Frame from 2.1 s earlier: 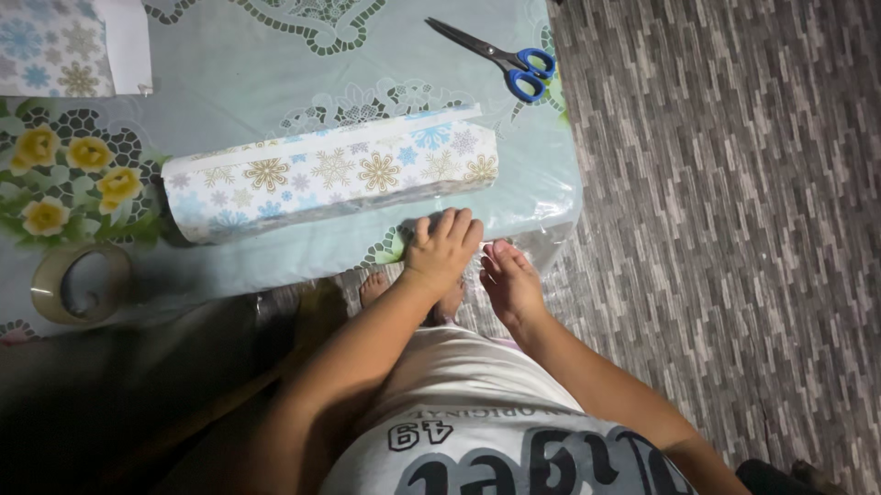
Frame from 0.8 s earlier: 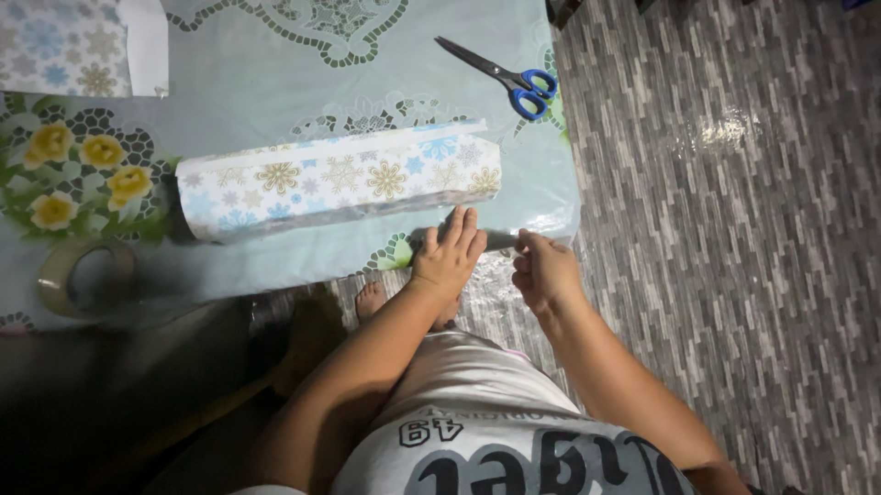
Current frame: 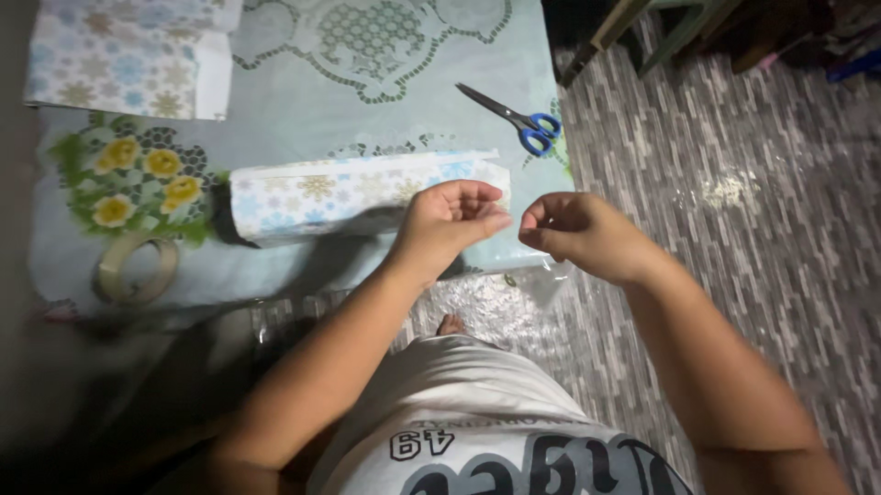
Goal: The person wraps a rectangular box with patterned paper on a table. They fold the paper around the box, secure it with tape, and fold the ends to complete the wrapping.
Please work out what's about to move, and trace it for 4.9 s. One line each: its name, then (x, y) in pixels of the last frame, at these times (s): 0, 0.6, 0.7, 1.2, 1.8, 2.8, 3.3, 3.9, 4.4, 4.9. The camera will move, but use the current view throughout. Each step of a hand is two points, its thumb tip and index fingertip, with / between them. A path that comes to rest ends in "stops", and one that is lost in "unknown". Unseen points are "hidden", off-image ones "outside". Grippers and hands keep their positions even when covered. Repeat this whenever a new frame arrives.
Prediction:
box wrapped in snowflake paper: (369, 198) (369, 198) (369, 198) (369, 198) (369, 198) (378, 184) (378, 182) (376, 185) (406, 178) (423, 177)
strip of clear tape: (515, 224) (478, 116) (480, 117) (473, 136) (454, 135) (456, 148) (457, 147) hidden hidden hidden
left hand: (502, 220)/(501, 197) (466, 107)/(463, 82) (462, 116)/(457, 88) (457, 129)/(450, 109) (436, 128)/(430, 127) (425, 156)/(405, 131) (428, 157)/(396, 128) (363, 220)/(349, 139) (372, 221)/(356, 170) (375, 227)/(362, 180)
right hand: (526, 241)/(527, 235) (498, 120)/(493, 103) (514, 111)/(499, 110) (497, 142)/(495, 123) (477, 138)/(476, 133) (467, 156)/(493, 132) (478, 155)/(502, 122) (440, 225)/(428, 158) (435, 227)/(408, 139) (530, 213)/(555, 190)

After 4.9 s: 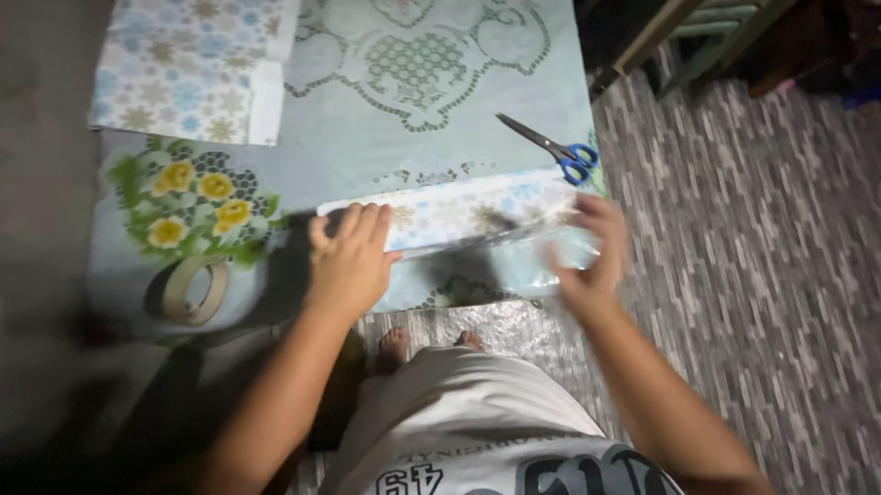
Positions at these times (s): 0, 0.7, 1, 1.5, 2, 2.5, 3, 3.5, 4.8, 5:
strip of clear tape: hidden hidden hidden (578, 298) (576, 272) (635, 192) (512, 262) (441, 216) (427, 181) (426, 183)
left hand: (397, 255)/(385, 209) (462, 316)/(473, 293) (517, 330)/(546, 312) (532, 318)/(565, 291) (529, 316)/(550, 293) (535, 333)/(563, 293) (499, 273)/(505, 243) (415, 224)/(423, 211) (389, 185)/(383, 181) (390, 190)/(386, 185)
right hand: (549, 244)/(575, 222) (561, 303)/(551, 304) (595, 311)/(583, 312) (590, 298)/(590, 306) (586, 264)/(590, 275) (644, 180)/(641, 183) (531, 256)/(526, 252) (462, 216)/(462, 210) (439, 190)/(468, 156) (437, 190)/(470, 152)

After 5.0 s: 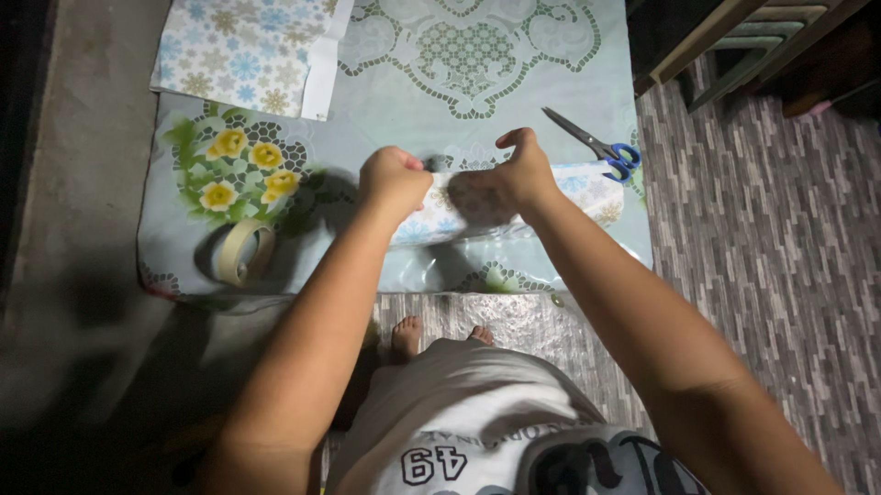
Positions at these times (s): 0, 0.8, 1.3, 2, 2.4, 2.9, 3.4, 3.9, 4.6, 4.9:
box wrapped in snowflake paper: (496, 202) (495, 201) (493, 205) (501, 205) (503, 202) (462, 204) (467, 217) (458, 209) (453, 207) (449, 208)
left hand: (423, 175)/(418, 170) (425, 181)/(409, 167) (422, 181)/(404, 164) (451, 236)/(432, 174) (439, 245)/(416, 180) (400, 243)/(330, 222) (454, 270)/(415, 230) (450, 285)/(456, 256) (434, 313)/(442, 288) (437, 313)/(436, 279)
right hand: (469, 180)/(506, 145) (468, 182)/(502, 147) (481, 181)/(501, 145) (495, 219)/(488, 168) (508, 225)/(495, 158) (484, 231)/(480, 129) (470, 201)/(480, 192) (477, 283)/(473, 243) (478, 311)/(479, 277) (478, 308)/(469, 273)

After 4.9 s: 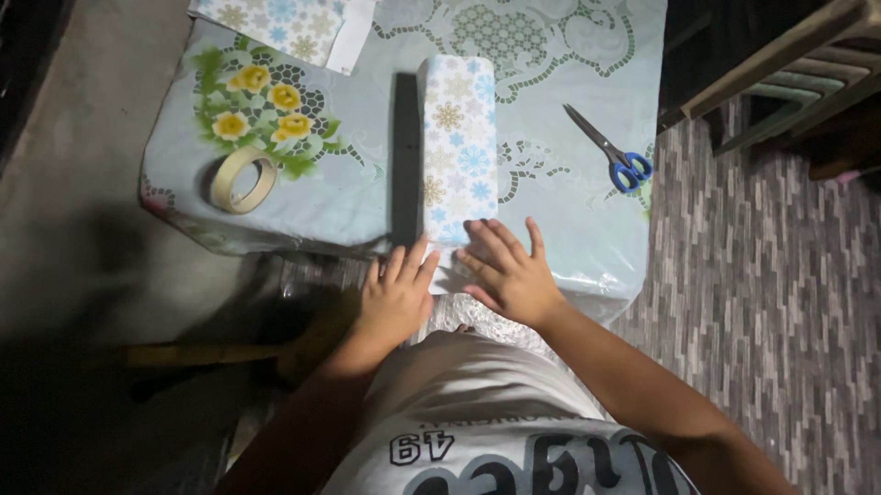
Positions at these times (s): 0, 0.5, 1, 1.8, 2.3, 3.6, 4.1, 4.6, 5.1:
box wrapped in snowflake paper: (458, 168) (458, 170) (454, 168) (447, 169) (445, 168) (443, 160) (445, 150) (461, 147) (467, 149)
left hand: (426, 290)/(432, 256) (439, 244)/(455, 222) (454, 288)/(456, 276) (482, 291)/(465, 292) (457, 310)/(453, 273) (463, 300)/(447, 254) (440, 291)/(449, 282) (440, 221)/(450, 198) (459, 226)/(462, 208)
right hand: (467, 292)/(465, 256) (478, 255)/(486, 214) (475, 295)/(507, 248) (493, 299)/(489, 277) (468, 300)/(485, 260) (494, 268)/(471, 222) (478, 211)/(460, 196) (479, 224)/(473, 195) (477, 229)/(475, 207)

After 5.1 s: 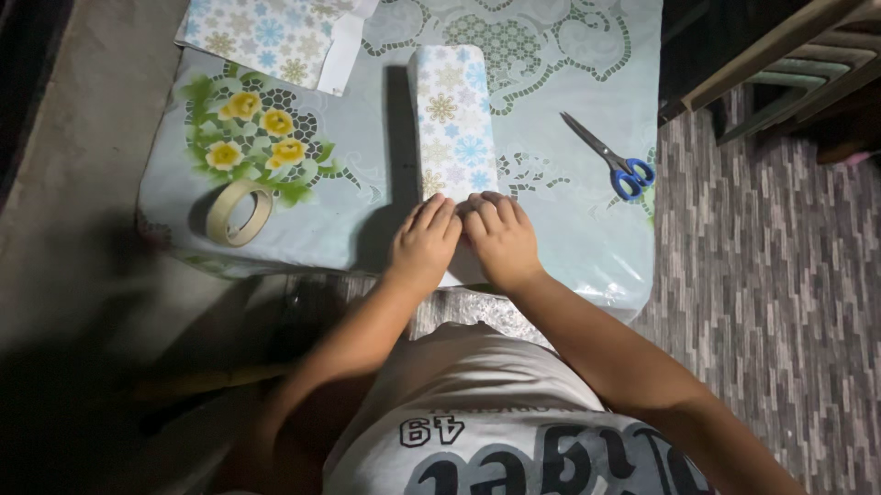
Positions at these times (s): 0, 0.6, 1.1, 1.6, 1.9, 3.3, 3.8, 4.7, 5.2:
box wrapped in snowflake paper: (456, 154) (456, 149) (457, 155) (457, 151) (457, 158) (473, 163) (478, 158) (473, 151) (471, 149)
left hand: (453, 231)/(455, 213) (449, 233)/(458, 208) (445, 235)/(457, 212) (457, 229)/(459, 215) (448, 236)/(460, 212) (427, 234)/(426, 184) (442, 247)/(436, 198) (428, 276)/(432, 255) (425, 234)/(417, 234)
right hand: (471, 233)/(468, 212) (483, 231)/(473, 208) (479, 232)/(475, 214) (480, 229)/(474, 209) (480, 230)/(478, 209) (472, 220)/(475, 140) (484, 229)/(476, 193) (483, 254)/(480, 240) (456, 229)/(439, 219)

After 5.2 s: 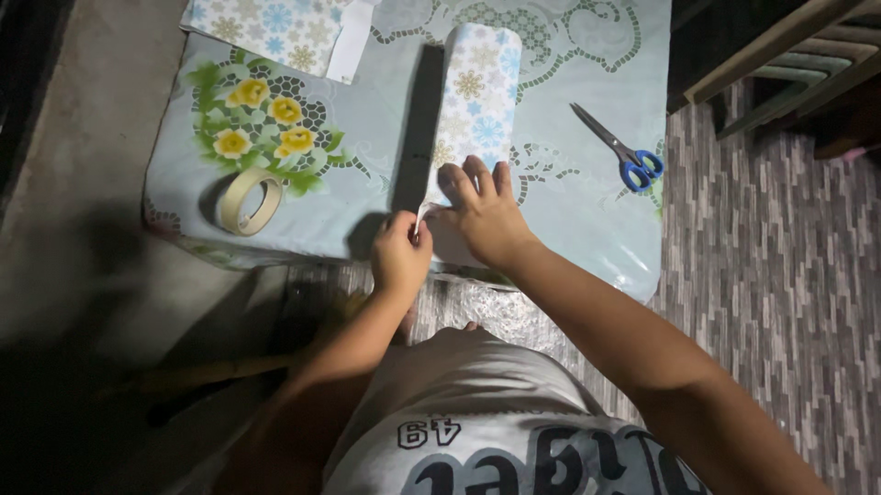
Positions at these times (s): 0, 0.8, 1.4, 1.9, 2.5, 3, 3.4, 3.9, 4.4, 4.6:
box wrapped in snowflake paper: (472, 138) (474, 144) (469, 138) (464, 140) (460, 146) (440, 164) stops
left hand: (424, 224)/(415, 224) (428, 241)/(424, 233) (394, 225)/(421, 215) (420, 219)/(434, 210) (420, 236)/(420, 230) (476, 261)/(473, 255) (468, 257)/(468, 257) (476, 265)/(473, 258) stops
right hand: (455, 219)/(438, 209) (458, 222)/(434, 210) (474, 230)/(445, 202) (483, 217)/(480, 208) (423, 291)/(445, 263) (484, 280)/(493, 271) (482, 282)/(485, 271) (481, 277)/(494, 264) stops

